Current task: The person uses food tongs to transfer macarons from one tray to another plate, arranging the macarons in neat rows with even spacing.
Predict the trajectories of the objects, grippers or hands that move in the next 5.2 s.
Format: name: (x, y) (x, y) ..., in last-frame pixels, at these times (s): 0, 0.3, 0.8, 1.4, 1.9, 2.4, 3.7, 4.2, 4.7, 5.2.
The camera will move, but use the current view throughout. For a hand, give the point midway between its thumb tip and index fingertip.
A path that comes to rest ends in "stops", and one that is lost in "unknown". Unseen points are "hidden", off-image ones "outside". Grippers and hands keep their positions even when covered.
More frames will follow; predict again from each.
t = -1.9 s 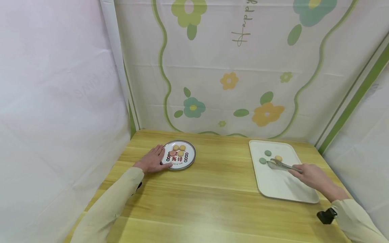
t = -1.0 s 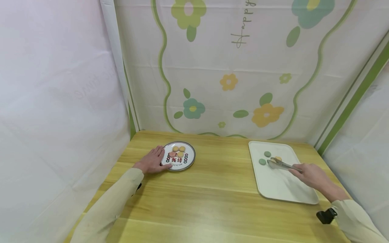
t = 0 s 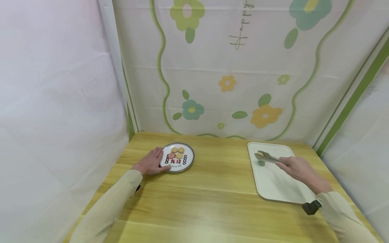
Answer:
metal food tongs: (272, 159) (265, 157) (254, 154) (240, 151) (228, 150) (218, 150) (189, 157) (183, 159) stops
yellow-orange macaron: (260, 155) (253, 152) (243, 150) (229, 148) (217, 146) (207, 147) (179, 155) (173, 158) stops
right hand: (282, 168) (274, 165) (264, 162) (249, 158) (237, 156) (224, 156) (194, 162) (189, 165) stops

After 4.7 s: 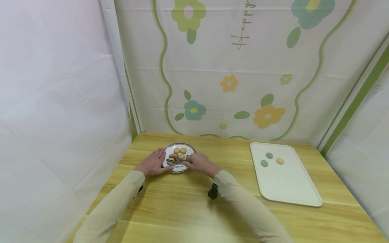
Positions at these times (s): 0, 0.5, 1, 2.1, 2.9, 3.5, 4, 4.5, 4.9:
metal food tongs: (181, 161) (182, 160) (183, 159) (195, 155) (217, 157) (238, 157) (254, 157) (270, 157) (280, 159)
right hand: (187, 166) (188, 165) (187, 163) (199, 161) (223, 163) (244, 164) (263, 165) (277, 164) (287, 165)

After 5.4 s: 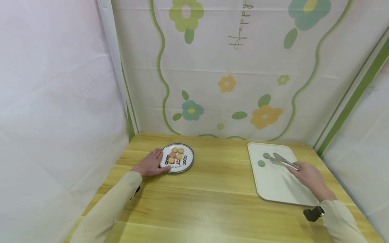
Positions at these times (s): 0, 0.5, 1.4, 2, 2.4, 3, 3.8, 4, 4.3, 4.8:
metal food tongs: (286, 163) (289, 164) (288, 162) (287, 163) (288, 163) (281, 157) (260, 152) (255, 150) (245, 149) (232, 149)
yellow-orange macaron: (278, 161) (278, 161) (277, 160) (277, 159) (277, 158) (270, 152) (250, 147) (244, 145) (235, 144) (222, 144)
right hand: (291, 169) (294, 170) (293, 168) (293, 167) (293, 167) (286, 161) (265, 157) (260, 156) (252, 156) (236, 152)

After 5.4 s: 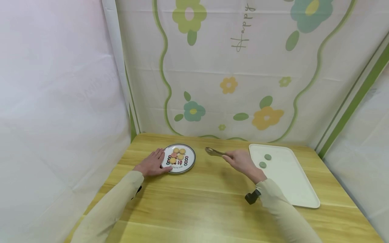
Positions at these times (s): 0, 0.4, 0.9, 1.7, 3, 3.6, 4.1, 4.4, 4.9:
metal food tongs: (220, 154) (210, 154) (202, 158) (192, 160) (188, 159) (189, 157) (196, 156) (202, 157) (212, 155)
yellow-orange macaron: (210, 150) (200, 150) (191, 155) (182, 158) (179, 162) stops
right hand: (225, 160) (214, 160) (206, 165) (195, 165) (192, 165) (192, 163) (201, 163) (206, 163) (216, 159)

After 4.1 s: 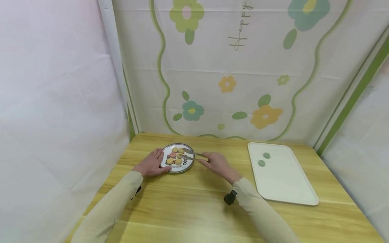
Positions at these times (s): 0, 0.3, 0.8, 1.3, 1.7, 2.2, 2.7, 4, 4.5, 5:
metal food tongs: (194, 156) (201, 156) (211, 155) (223, 153) (234, 154) (248, 155) (262, 158) (274, 164) stops
right hand: (200, 162) (205, 162) (215, 159) (228, 157) (239, 158) (254, 161) (268, 166) (280, 170) stops

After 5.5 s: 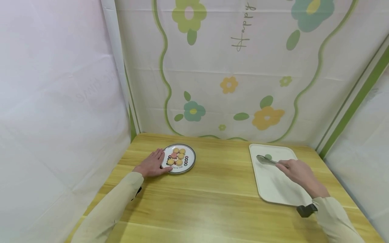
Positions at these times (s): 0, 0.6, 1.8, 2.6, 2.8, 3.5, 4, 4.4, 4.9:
metal food tongs: (272, 162) (261, 158) (226, 153) (207, 158) (203, 158) (188, 160) (180, 162) stops
green macaron: (261, 158) (250, 154) (216, 151) (197, 155) (192, 155) (178, 158) (171, 159) stops
right hand: (281, 170) (268, 163) (231, 159) (212, 164) (208, 164) (193, 166) (186, 168) stops

